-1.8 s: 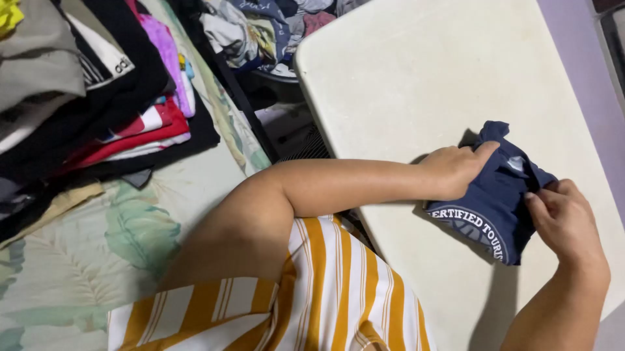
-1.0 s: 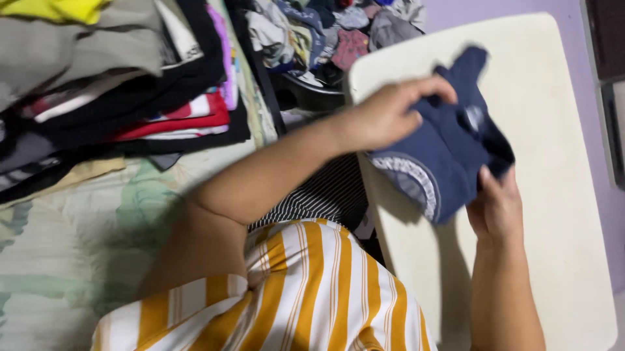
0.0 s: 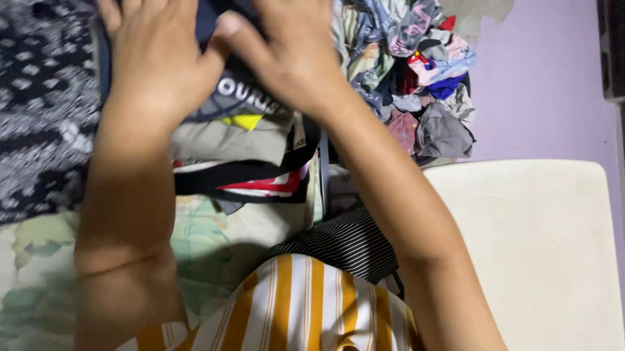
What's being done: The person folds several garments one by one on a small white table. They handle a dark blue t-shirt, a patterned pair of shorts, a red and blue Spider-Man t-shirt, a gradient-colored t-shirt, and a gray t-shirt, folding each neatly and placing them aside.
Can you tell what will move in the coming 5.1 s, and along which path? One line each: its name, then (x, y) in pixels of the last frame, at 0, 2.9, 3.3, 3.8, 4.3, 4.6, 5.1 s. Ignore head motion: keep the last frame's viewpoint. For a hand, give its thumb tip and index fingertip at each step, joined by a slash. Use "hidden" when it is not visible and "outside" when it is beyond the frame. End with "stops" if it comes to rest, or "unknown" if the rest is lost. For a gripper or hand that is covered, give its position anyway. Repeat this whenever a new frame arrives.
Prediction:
pink checkered shorts: (401, 130) (403, 39) (488, 0) outside (535, 110) (500, 187) (476, 203)
right hand: (231, 22)/outside outside outside outside (596, 134)/(604, 131) (548, 229)/(549, 230) (490, 286)/(497, 296)

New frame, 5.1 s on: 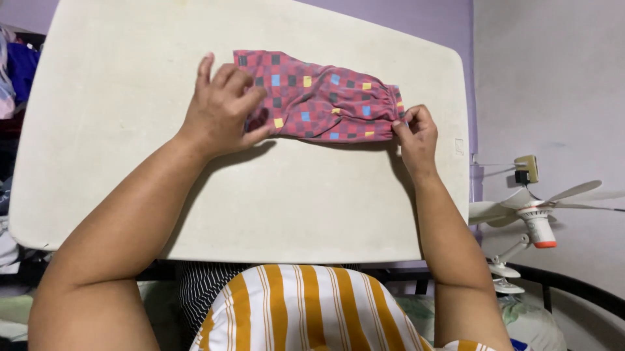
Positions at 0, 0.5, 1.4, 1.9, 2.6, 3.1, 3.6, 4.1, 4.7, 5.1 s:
pink checkered shorts: (317, 100) (311, 103) (340, 124) (351, 104) (321, 84) (314, 81) (307, 84) (302, 107) (299, 142) (299, 119)
left hand: (268, 126)/(259, 94) (253, 127)/(251, 122) (284, 149)/(286, 111) (306, 86)/(307, 82) outside (280, 157)/(279, 144) (247, 136)/(247, 128) (237, 185)/(235, 164) (201, 171)/(216, 182) (229, 54)/(224, 58)
right hand: (393, 124)/(403, 123) (392, 133)/(394, 115) (412, 76)/(413, 69) (438, 54)/(434, 58) (414, 57)/(429, 36) (361, 153)/(358, 140) (373, 147)/(374, 142) (345, 195)/(337, 178) (386, 190)/(380, 195) (379, 100)/(377, 93)

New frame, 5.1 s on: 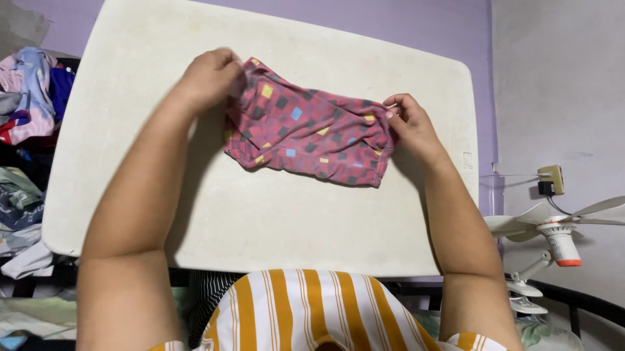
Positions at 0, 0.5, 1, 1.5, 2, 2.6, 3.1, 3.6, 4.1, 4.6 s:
pink checkered shorts: (308, 132) (313, 133) (327, 134) (308, 136) (312, 137) (105, 211) (5, 225) outside outside outside
left hand: (242, 72)/(238, 76) (276, 113)/(269, 96) (323, 154)/(319, 134) (262, 74)/(263, 80) (305, 131)/(282, 103) (72, 219)/(47, 201) unknown
right hand: (386, 112)/(384, 106) (375, 145)/(380, 141) (398, 137)/(392, 111) (340, 105)/(339, 77) (361, 133)/(362, 111) (139, 180)/(129, 173) unknown

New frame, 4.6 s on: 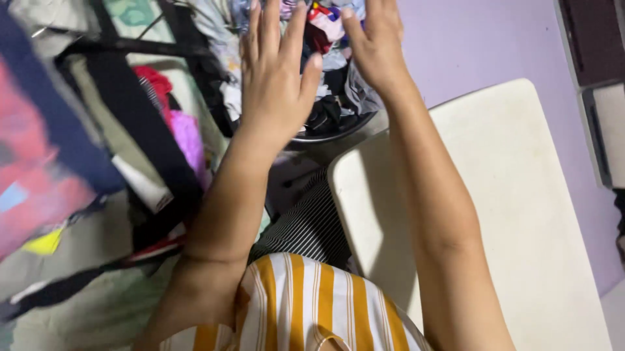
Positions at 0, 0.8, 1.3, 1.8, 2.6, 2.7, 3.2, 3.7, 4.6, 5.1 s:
red and blue Spider-Man t-shirt with pale pink inside: (327, 21) outside outside (337, 3) (396, 60) (401, 71) (495, 164) (440, 189) (464, 212) outside
left hand: (317, 61)/(297, 4) (289, 12)/(283, 6) outside (377, 43)/(389, 40) (352, 67)/(353, 52) (372, 74)/(377, 57) (512, 230)/(500, 220) (443, 304)/(436, 286) (429, 254)/(424, 242) (594, 281)/(600, 252)
right hand: (342, 14)/outside outside (370, 14)/outside (355, 52)/(365, 13) (455, 53)/(435, 31) (458, 64)/(440, 37) (579, 184)/(561, 149) (527, 244)/(521, 242) (435, 258)/(435, 250) outside

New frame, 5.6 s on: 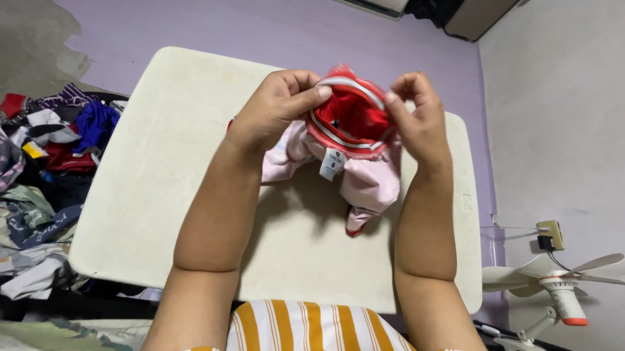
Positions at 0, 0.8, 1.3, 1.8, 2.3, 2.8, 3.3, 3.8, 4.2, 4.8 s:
red and blue Spider-Man t-shirt with pale pink inside: (342, 146) (322, 157) (323, 157) (318, 152) (320, 150) (327, 156) (322, 153) (326, 139) (314, 154) (345, 133)
left hand: (330, 98)/(332, 99) (317, 100)/(317, 111) (329, 116)/(323, 101) (304, 69)/(312, 85) (295, 61)/(296, 76) (336, 113)/(332, 116) (341, 100)/(346, 83) (323, 101)/(327, 113) (317, 76)/(323, 98) (321, 118)/(320, 112)
right hand: (387, 96)/(393, 92) (365, 102)/(358, 102) (370, 102)/(365, 92) (350, 106)/(355, 93) (396, 96)/(373, 91) (394, 85)/(384, 87) (371, 99)/(359, 94) (454, 74)/(455, 59) (353, 119)/(348, 114) (424, 90)/(406, 80)

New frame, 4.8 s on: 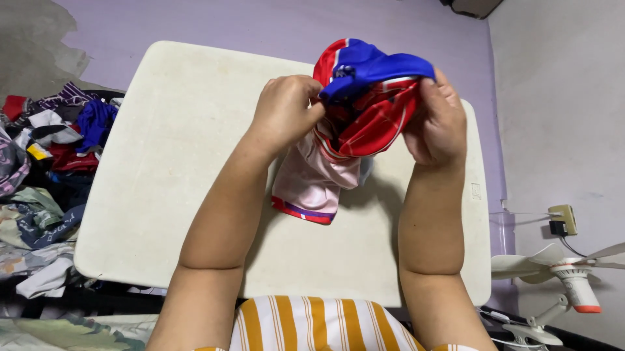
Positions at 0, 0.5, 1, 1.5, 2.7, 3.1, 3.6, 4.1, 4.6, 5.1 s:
red and blue Spider-Man t-shirt with pale pink inside: (347, 122) (313, 130) (352, 129) (350, 119) (346, 128) (340, 130) (290, 128) (325, 134) (301, 106) (275, 76)
left hand: (323, 107)/(321, 100) (315, 58)/(324, 71) (316, 65)/(304, 61) (329, 87)/(335, 97) (324, 93)/(312, 85) (324, 93)/(321, 101) (240, 25)/(245, 39) (313, 107)/(297, 90) (280, 53)/(285, 50) unknown
right hand: (431, 74)/(411, 64) (342, 114)/(348, 88) (420, 73)/(399, 69) (437, 59)/(428, 62) (423, 71)/(415, 68) (408, 71)/(402, 71) (315, 167)/(324, 145) (385, 83)/(374, 84) (316, 153)/(322, 134) (395, 82)/(385, 63)

